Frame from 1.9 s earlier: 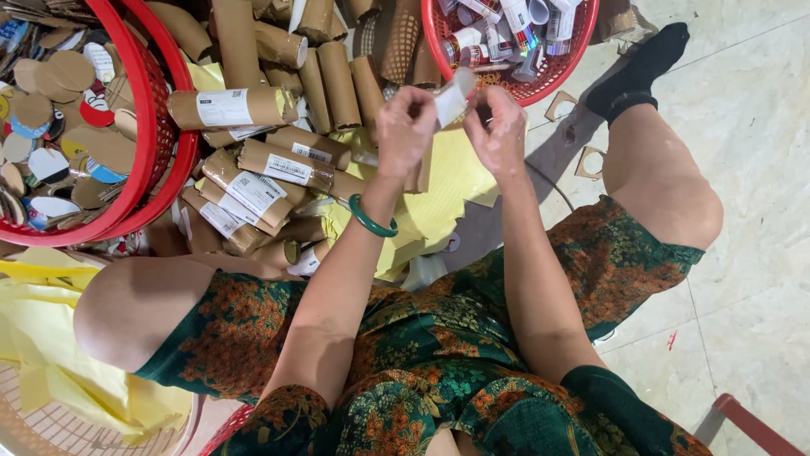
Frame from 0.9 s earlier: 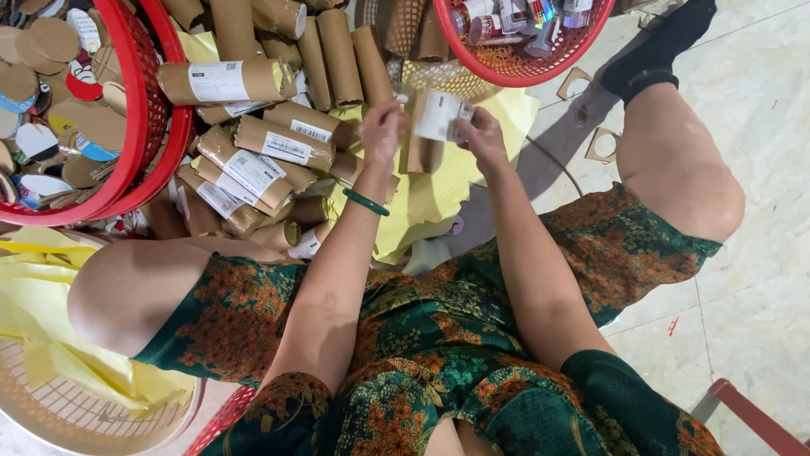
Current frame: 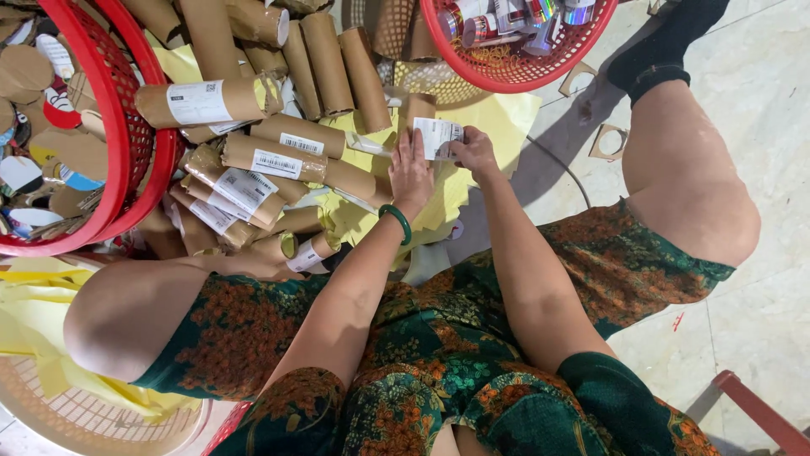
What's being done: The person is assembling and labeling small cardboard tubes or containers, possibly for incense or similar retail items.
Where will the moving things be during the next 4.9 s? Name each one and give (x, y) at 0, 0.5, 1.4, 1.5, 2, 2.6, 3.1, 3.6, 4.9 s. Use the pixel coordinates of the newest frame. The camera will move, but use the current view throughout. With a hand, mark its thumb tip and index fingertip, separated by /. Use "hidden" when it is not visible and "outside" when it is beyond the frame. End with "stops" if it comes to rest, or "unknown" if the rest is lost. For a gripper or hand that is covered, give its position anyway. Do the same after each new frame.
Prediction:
brown cardboard tube: (416, 129) (430, 130) (358, 100) (340, 84) (344, 90) stops
white barcode label: (438, 138) (435, 126) (363, 99) (338, 87) (350, 88) stops
brown cardboard tube: (327, 63) (327, 63) (327, 63) (327, 63) (327, 63) (356, 82) (382, 92) (408, 116) (403, 175)
brown cardboard tube: (364, 80) (364, 80) (364, 80) (364, 80) (364, 80) (388, 66) (402, 80) stops
shiny holographic roll: hidden hidden hidden hidden hidden hidden hidden (459, 22) (449, 100)
white barcode label: hidden hidden hidden hidden hidden hidden hidden (461, 13) (441, 113)
left hand: (431, 170)/(415, 128) (432, 156)/(413, 138) (391, 129)/(371, 122) (369, 118)/(361, 117) (355, 114)/(356, 114) (371, 95)/(330, 76) (410, 127)/(368, 91) (432, 125)/(421, 105) (450, 132)/(431, 94)
right hand: (449, 143)/(452, 138) (439, 127)/(452, 116) (420, 93)/(420, 79) (419, 98)/(417, 88) (423, 102)/(420, 96) (415, 112)/(414, 101) (438, 104)/(436, 108) (459, 36)/(465, 16) (474, 91)/(480, 82)

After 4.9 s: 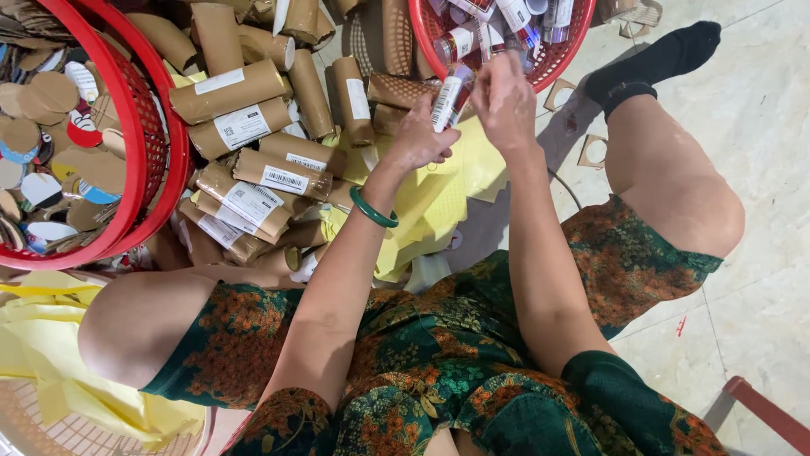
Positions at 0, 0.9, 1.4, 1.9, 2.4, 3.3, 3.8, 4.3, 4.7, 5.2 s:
shiny holographic roll: (452, 99) (415, 97) (398, 130) (406, 146) (431, 60) (403, 72) (406, 68) (458, 81) (465, 94) (448, 152)
white barcode label: (445, 103) (497, 64) (485, 72) stops
yellow paper sheet: hidden (432, 176) (432, 176) (426, 174) (422, 58) (397, 112) (411, 100) (389, 77) (402, 76) (456, 104)
left hand: (454, 129)/(434, 95) (419, 125)/(395, 82) (400, 123)/(403, 132) (402, 134)/(407, 144) (420, 87)/(417, 49) (409, 99)/(391, 76) (402, 98)/(401, 92) (445, 112)/(428, 103) (432, 108)/(422, 101) (435, 103)/(440, 80)
right hand: (475, 88)/(481, 79) (504, 53)/(503, 61) (447, 159)/(444, 126) (441, 151)/(443, 143) (436, 113)/(439, 93) (435, 132)/(438, 76) (442, 107)/(439, 92) (487, 92)/(451, 77) (451, 110)/(463, 78) (457, 104)/(471, 71)

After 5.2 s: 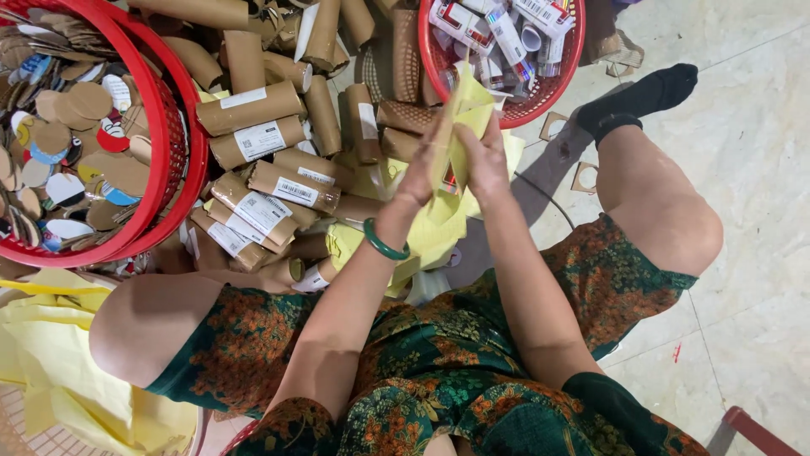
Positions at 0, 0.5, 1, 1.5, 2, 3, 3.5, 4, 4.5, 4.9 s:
brown cardboard tube: (402, 146) (402, 146) (402, 146) (402, 146) (402, 146) (402, 146) (402, 146) (418, 128) (426, 135) (417, 151)
yellow paper sheet: (459, 127) (446, 124) (383, 100) (455, 130) (458, 177) (432, 142) (435, 184) (483, 159) (508, 127) (461, 142)
left hand: (440, 125)/(445, 106) (449, 125)/(439, 115) (408, 107)/(403, 100) (463, 176)/(460, 129) (463, 214)/(454, 179) (452, 159)/(429, 126) (424, 163)/(436, 163) (424, 171)/(433, 147) (436, 173)/(418, 140) (432, 177)/(415, 141)
right hand: (460, 128)/(473, 98) (468, 126)/(461, 105) (425, 152)/(428, 120) (479, 117)/(468, 120) (465, 170)/(461, 158) (438, 143)/(447, 134) (438, 183)/(426, 175) (468, 177)/(471, 159) (491, 134)/(495, 125) (438, 159)/(445, 147)

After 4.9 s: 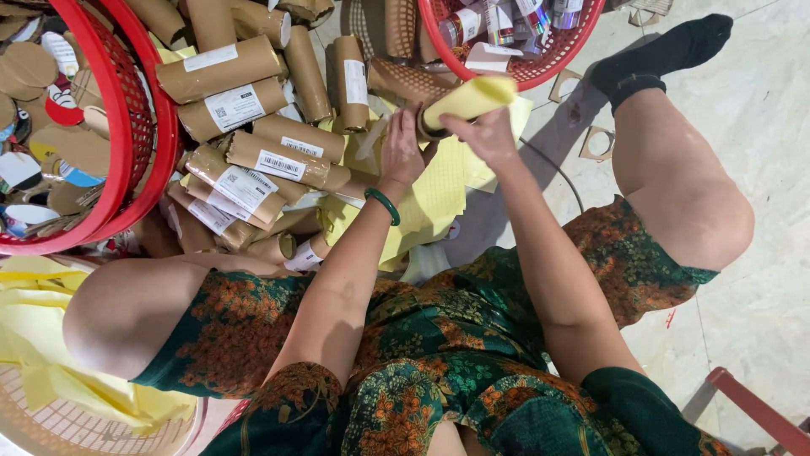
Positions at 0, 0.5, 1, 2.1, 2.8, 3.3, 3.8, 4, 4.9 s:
brown cardboard tube: (427, 124) (419, 129) (431, 133) (432, 126) (411, 120) (433, 143) stops
white barcode label: (490, 57) (490, 57) (490, 57) (490, 57) (500, 29) (449, 51) (447, 42) (447, 43) (470, 45)
yellow paper sheet: (468, 103) (423, 127) (433, 132) hidden hidden hidden hidden hidden hidden
left hand: (434, 141)/(416, 101) (426, 143)/(409, 109) (431, 153)/(422, 114) (414, 124)/(417, 105) (425, 169)/(427, 140) (459, 71)/(451, 44) (454, 60)/(444, 41) (453, 63)/(445, 42) (459, 72)/(420, 23)
right hand: (442, 122)/(450, 108) (445, 122)/(446, 110) (434, 133)/(439, 113) (434, 118)/(442, 108) (515, 20)/(505, 22) (477, 86)/(484, 63) (477, 83)/(477, 85) (477, 86)/(477, 86) (479, 88)/(482, 88)

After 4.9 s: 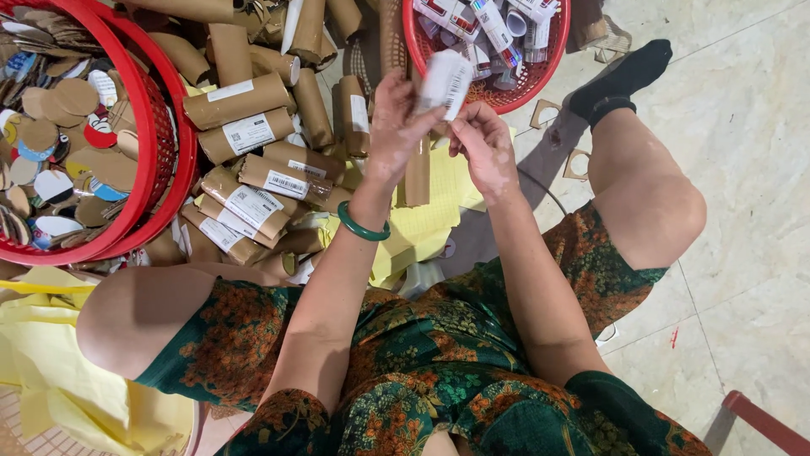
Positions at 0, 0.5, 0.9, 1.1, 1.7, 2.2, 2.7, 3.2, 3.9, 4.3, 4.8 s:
brown cardboard tube: (416, 174) (416, 174) (416, 174) (416, 174) (416, 174) (416, 174) (421, 152) (423, 158) (420, 155) (400, 158) (411, 128)
white barcode label: (444, 85) (463, 104) (422, 108) (397, 106) (447, 146) (463, 142) (438, 169) (440, 169) (416, 156) (395, 159) (409, 140)
label backing paper: hidden hidden (438, 130) (450, 141) hidden hidden hidden hidden hidden hidden hidden
left hand: (437, 108)/(402, 69) (443, 125)/(440, 119) (387, 106)/(388, 105) (360, 100)/(362, 101) (434, 173)/(435, 163) (435, 192)/(447, 185) (411, 185)/(404, 167) (435, 198)/(406, 160) (425, 155)/(411, 160) (415, 146)/(410, 156) (438, 148)/(424, 144)
right hand: (456, 122)/(460, 123) (451, 124)/(455, 127) (467, 133)/(469, 133) (475, 146)/(483, 147) (457, 146)/(455, 142) (473, 142)/(473, 138) (444, 167)/(443, 164) (445, 170)/(445, 165) (430, 148)/(429, 136) (421, 157)/(424, 134) (446, 146)/(437, 147)

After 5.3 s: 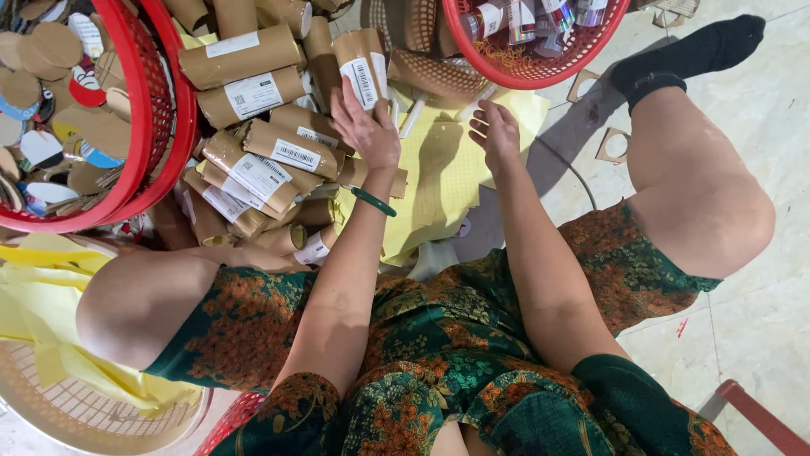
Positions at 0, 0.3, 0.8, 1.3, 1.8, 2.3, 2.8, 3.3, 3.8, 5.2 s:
brown cardboard tube: (437, 73) (437, 73) (442, 92) (433, 78) stops
yellow paper sheet: (443, 171) (443, 171) (443, 171) (443, 171) (457, 169) (471, 131) (418, 156) (413, 143) (413, 143) (424, 140)
shiny holographic roll: hidden hidden hidden hidden hidden hidden (540, 9) (450, 74) (454, 89) (409, 132)
white barcode label: hidden hidden hidden hidden hidden hidden outside (449, 64) (452, 94) (495, 47)
left hand: (383, 100)/(344, 75) (409, 122)/(413, 102) (421, 164)/(419, 152) (432, 162)/(437, 148) (420, 161)/(417, 146) (433, 131)/(411, 113) (415, 136)/(397, 105) (457, 83)/(460, 75) (459, 116)/(444, 108) (410, 129)/(414, 130)
right hand: (485, 103)/(479, 103) (480, 102)/(483, 91) (447, 137)/(448, 148) (464, 171)/(480, 156) (501, 136)/(499, 139) (517, 100)/(518, 97) (526, 51)/(533, 23) (473, 111)/(467, 102) (465, 87)/(474, 83) (466, 138)/(473, 115)

